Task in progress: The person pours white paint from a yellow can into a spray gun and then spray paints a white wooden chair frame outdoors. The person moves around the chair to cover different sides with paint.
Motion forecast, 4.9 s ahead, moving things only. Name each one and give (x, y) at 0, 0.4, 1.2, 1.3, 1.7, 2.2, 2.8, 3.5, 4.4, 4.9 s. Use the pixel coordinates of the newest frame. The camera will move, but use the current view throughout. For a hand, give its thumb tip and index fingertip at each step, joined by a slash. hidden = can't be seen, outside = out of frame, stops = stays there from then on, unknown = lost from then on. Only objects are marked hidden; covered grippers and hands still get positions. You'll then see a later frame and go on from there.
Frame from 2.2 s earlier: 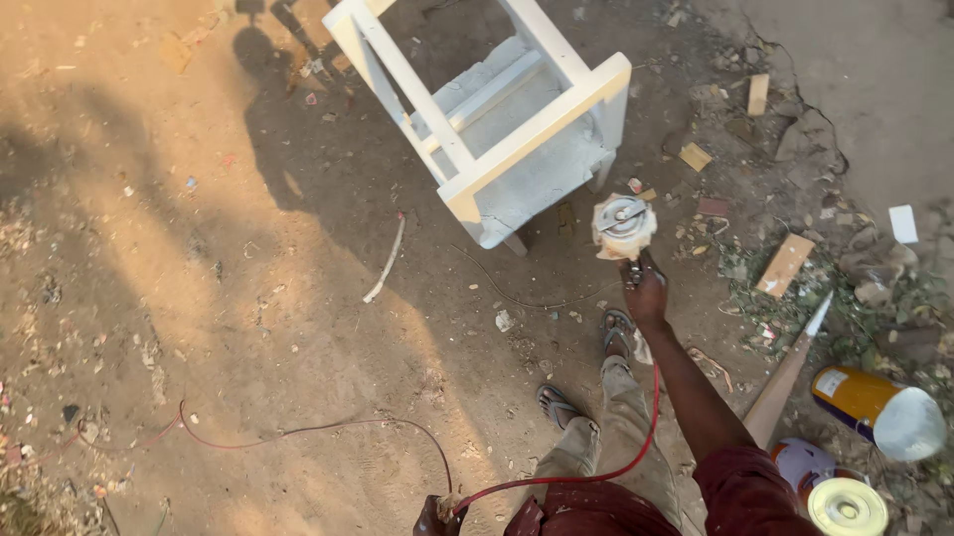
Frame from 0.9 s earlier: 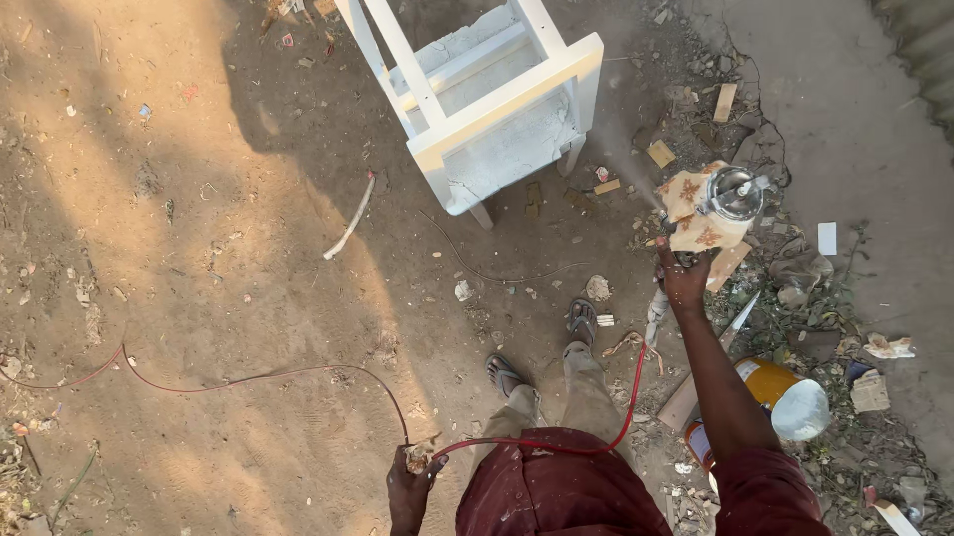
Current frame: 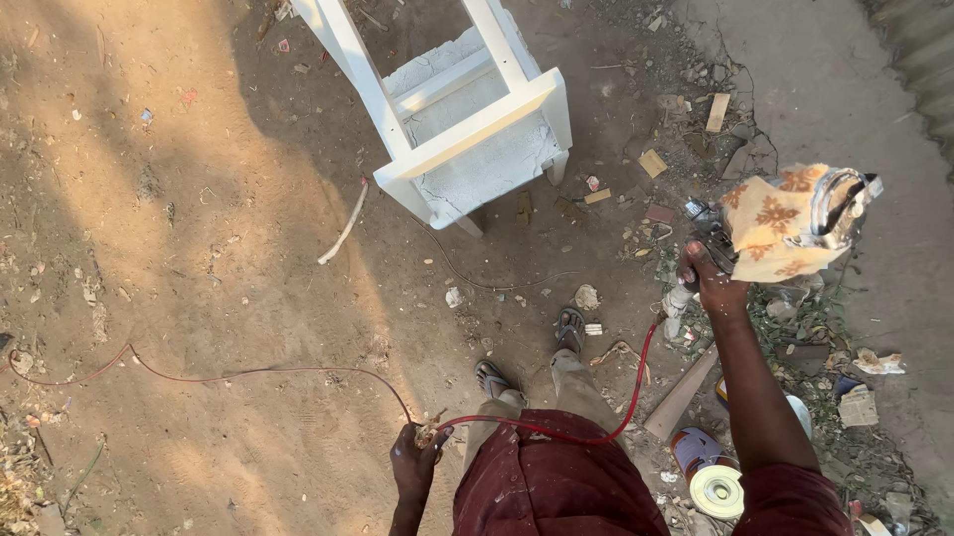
spray gun with cloth-wrapped paint cup: (775, 231) (711, 185) (556, 246) (560, 233) (558, 224) (612, 232) (571, 299) (570, 231) (316, 351) (290, 388)
red air hose: (529, 426) (552, 419) (488, 418) (483, 417) (493, 412) (497, 421) (421, 464) (326, 438) (217, 338) (161, 306)
small crumpled orange-and-cream rag: (426, 433) (437, 438) (392, 451) (387, 452) (398, 456) (425, 440) (290, 444) (209, 367) (143, 229) (100, 213)
left hand: (447, 431)/(429, 437) (459, 431)/(442, 441) (411, 443)/(396, 459) (407, 445)/(393, 461) (417, 442)/(403, 461) (442, 434)/(420, 444) (310, 437)/(304, 444) (225, 369)/(219, 356) (152, 243)/(152, 238) (106, 225)/(108, 220)
right hand: (688, 247)/(699, 240) (666, 219)/(679, 218) (536, 277)/(538, 265) (538, 265)/(542, 257) (537, 250)/(540, 242) (585, 269)/(591, 270) (512, 338)/(529, 353) (503, 263)/(523, 250) (275, 343)/(284, 353) (267, 338)/(280, 344)

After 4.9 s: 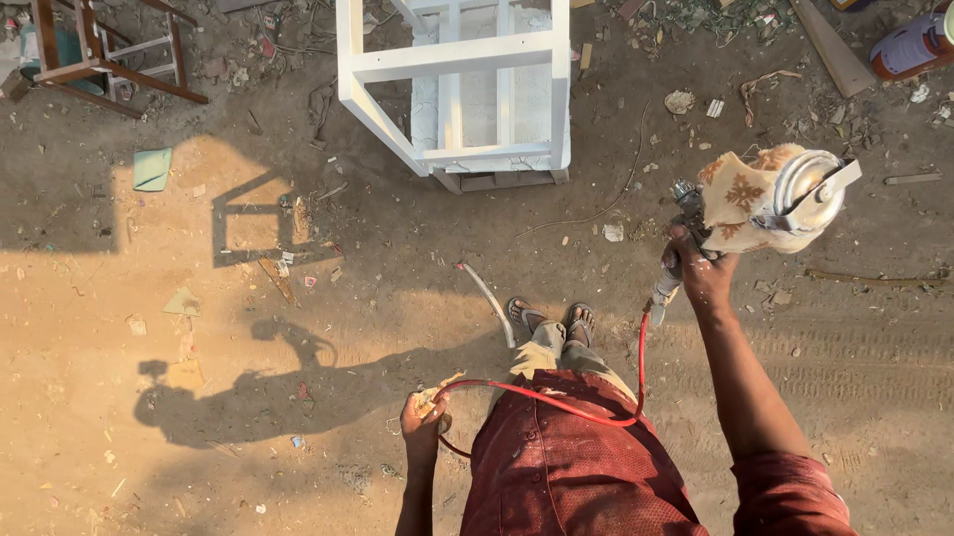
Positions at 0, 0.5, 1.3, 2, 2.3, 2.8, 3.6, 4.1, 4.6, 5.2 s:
spray gun with cloth-wrapped paint cup: (757, 208) (664, 205) (654, 250) (571, 256) (531, 253) (460, 240) (395, 183) (413, 170) (444, 195) (490, 241)
red air hose: (544, 398) (525, 427) (448, 393) (367, 353) (362, 322) (317, 307) (302, 272) (290, 261) (298, 273) (316, 290)
small crumpled orange-and-cream rag: (429, 398) (403, 460) (328, 388) (247, 339) (242, 302) (239, 252) (223, 209) (211, 195) (223, 204) (244, 216)
left hand: (443, 398)/(437, 397) (421, 449)/(415, 457) (340, 381)/(334, 377) (266, 329)/(258, 326) (263, 297)/(256, 294) (246, 263)/(240, 252) (231, 218)/(230, 209) (223, 204)/(225, 195) (233, 211)/(233, 204) (251, 224)/(251, 217)
right hand: (676, 229)/(686, 223) (622, 240)/(631, 237) (589, 262)/(597, 268) (527, 255)/(535, 260) (498, 261)/(505, 262) (444, 258)/(452, 252) (402, 201)/(406, 194) (406, 193)/(420, 185) (426, 214)/(435, 215) (459, 243)/(459, 240)

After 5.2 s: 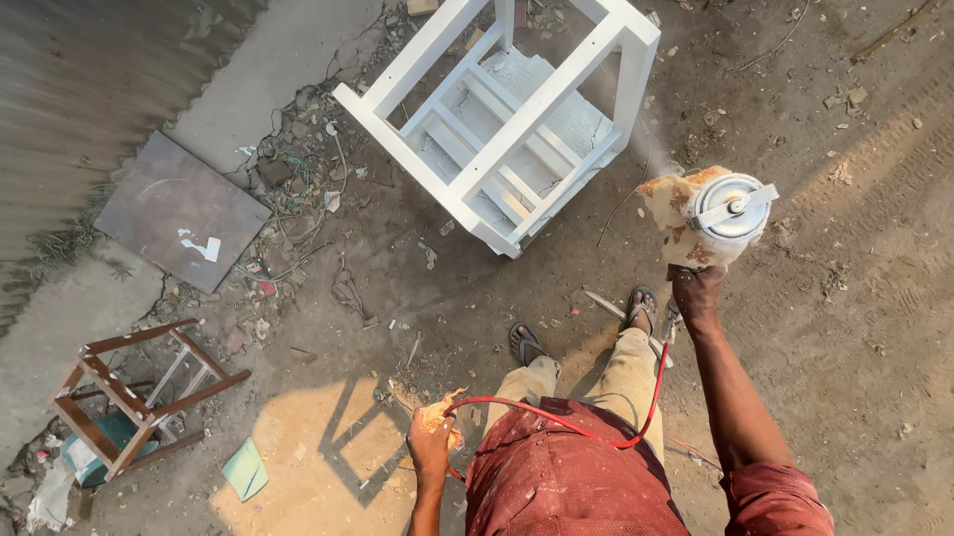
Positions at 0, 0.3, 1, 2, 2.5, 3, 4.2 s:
spray gun with cloth-wrapped paint cup: (711, 220) (730, 200) (650, 266) (715, 244) (717, 190) (625, 167) (622, 81)
red air hose: (559, 421) (577, 428) (585, 453) (680, 430) (763, 399) (761, 397) (660, 362)
small crumpled orange-and-cream rag: (438, 414) (456, 419) (444, 420) (558, 442) (603, 432) (566, 437) (544, 440)
left hand: (451, 415)/(443, 409) (466, 420)/(456, 414) (456, 423)/(446, 416) (573, 447)/(547, 436) (623, 434)/(599, 428) (586, 434)/(570, 430) (553, 429)/(539, 431)
right hand: (677, 250)/(673, 248) (689, 239)/(700, 238) (625, 314)/(635, 322) (687, 281)/(693, 280) (720, 229)/(729, 229) (653, 224)/(654, 208) (621, 148)/(624, 136)

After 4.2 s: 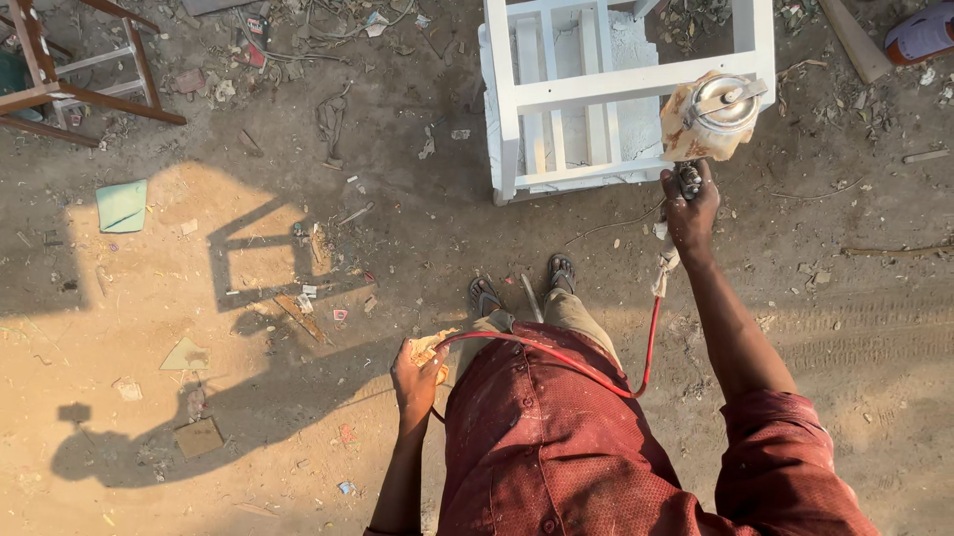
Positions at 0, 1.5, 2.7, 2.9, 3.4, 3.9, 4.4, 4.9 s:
spray gun with cloth-wrapped paint cup: (710, 122) (738, 192) (645, 162) (689, 148) (692, 201) (711, 172) (675, 167) (740, 129)
red air hose: (559, 354) (653, 386) (646, 372) (593, 356) (713, 400) (638, 382) (656, 381) (648, 375)
small crumpled orange-and-cream rag: (429, 351) (499, 363) (502, 383) (461, 389) (503, 423) (518, 447) (532, 455) (534, 440)
left hand: (443, 348)/(430, 342) (517, 365)/(503, 361) (519, 382)/(509, 382) (484, 384)/(472, 387) (519, 425)/(505, 422) (537, 433)/(524, 442) (549, 442)/(537, 452) (552, 430)/(537, 440)
right hand: (664, 175)/(674, 168) (711, 242)/(715, 243) (646, 208)/(651, 197) (646, 200)/(650, 193) (672, 254)/(675, 247) (669, 222)/(675, 218) (665, 219)/(669, 215) (686, 186)/(692, 178)

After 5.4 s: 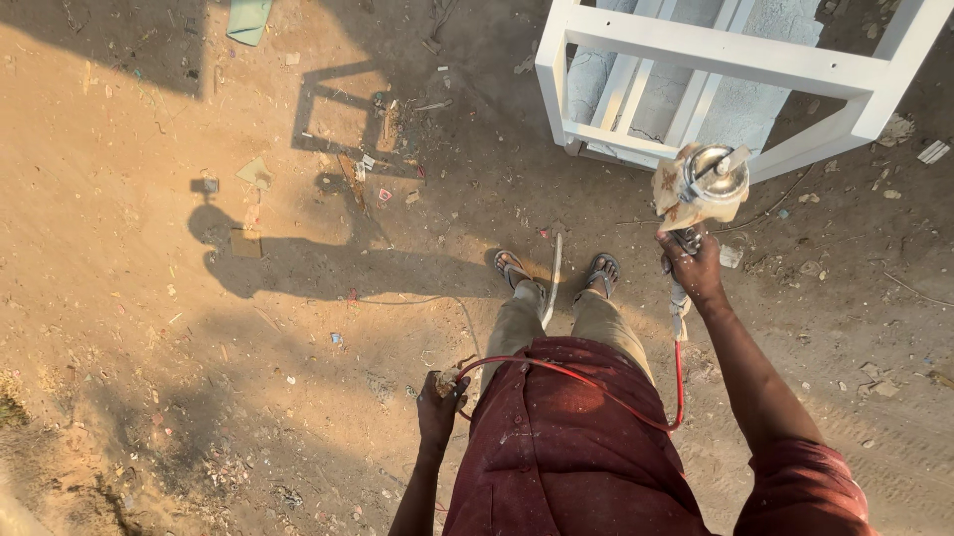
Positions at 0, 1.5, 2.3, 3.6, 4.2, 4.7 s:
spray gun with cloth-wrapped paint cup: (701, 188) (569, 301) (568, 284) (549, 286) (677, 340) (638, 296)
red air hose: (584, 381) (537, 424) (423, 345) (353, 253) (424, 300) (450, 329)
small crumpled orange-and-cream rag: (447, 381) (371, 359) (328, 304) (241, 178) (317, 228) (344, 243)
left hand: (466, 379)/(453, 381) (384, 365)/(376, 353) (340, 309)/(335, 306) (261, 185)/(255, 176) (334, 235)/(331, 224) (360, 250)/(358, 237)
right hand: (658, 235)/(666, 231) (534, 329)/(534, 325) (518, 277)/(528, 271) (500, 271)/(504, 269) (628, 310)/(627, 308) (572, 288)/(577, 295)

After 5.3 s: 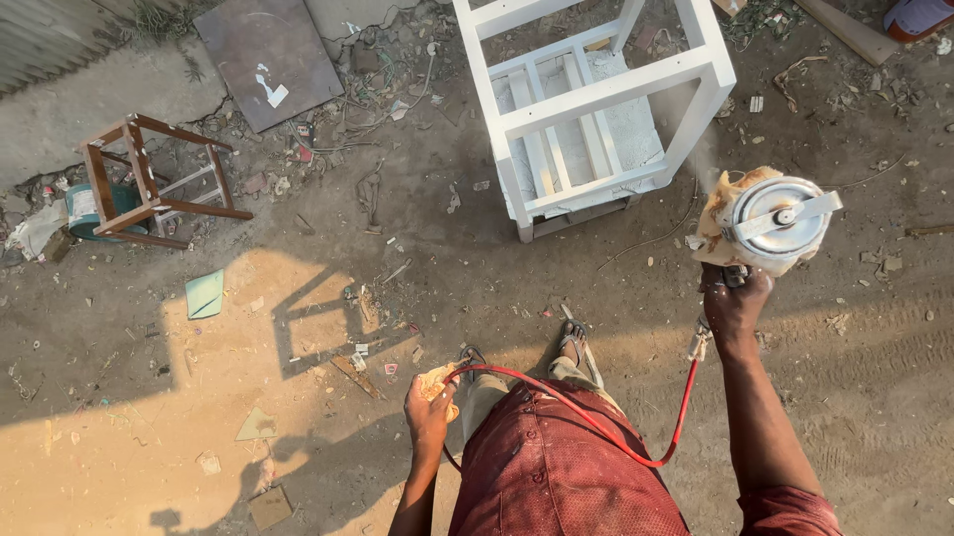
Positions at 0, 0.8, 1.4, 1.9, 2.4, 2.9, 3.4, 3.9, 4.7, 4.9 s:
spray gun with cloth-wrapped paint cup: (760, 226) (537, 316) (463, 325) (379, 329) (387, 259) (420, 241) (324, 213) (395, 172) (383, 145) (363, 156)
red air hose: (574, 406) (447, 410) (334, 307) (298, 257) (250, 142) (277, 138) (286, 88) (302, 73) (306, 72) (315, 73)
small crumpled orange-and-cream rag: (435, 383) (319, 376) (243, 199) (264, 150) (244, 29) (255, 29) outside outside outside outside
left hand: (453, 380)/(443, 376) (328, 379)/(327, 366) (255, 216)/(254, 204) (272, 161)/(275, 152) (246, 48)/(253, 41) (260, 41)/(260, 42) (315, 5)/(306, 12) outside outside/(313, 3) (325, 1)/(316, 6)
right hand: (713, 256)/(708, 261) (513, 345)/(514, 350) (427, 317)/(430, 316) (366, 283)/(372, 288) (373, 224)/(375, 238) (394, 213)/(397, 223) (346, 174)/(351, 182) (390, 151)/(398, 160) (384, 140)/(387, 141) (381, 147)/(384, 149)

